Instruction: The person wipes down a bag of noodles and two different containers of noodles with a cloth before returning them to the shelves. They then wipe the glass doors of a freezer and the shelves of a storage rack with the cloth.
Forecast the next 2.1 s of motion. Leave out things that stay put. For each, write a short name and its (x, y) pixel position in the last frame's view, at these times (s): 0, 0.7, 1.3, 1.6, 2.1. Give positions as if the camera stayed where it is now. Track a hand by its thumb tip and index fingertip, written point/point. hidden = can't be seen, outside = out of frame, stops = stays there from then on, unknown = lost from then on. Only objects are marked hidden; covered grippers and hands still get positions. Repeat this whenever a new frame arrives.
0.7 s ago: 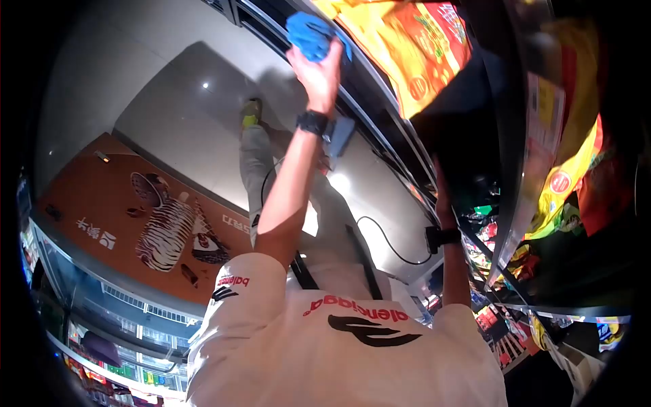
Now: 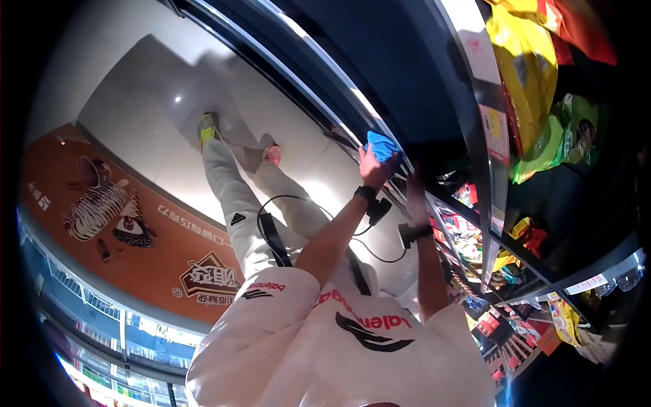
blue cloth: (381, 146) (397, 165) (225, 1) outside hidden
left hand: (396, 155)/(372, 139) (410, 176)/(398, 159) outside outside unknown
right hand: (406, 175)/(416, 159) (449, 202)/(432, 187) (412, 176)/(398, 173) unknown

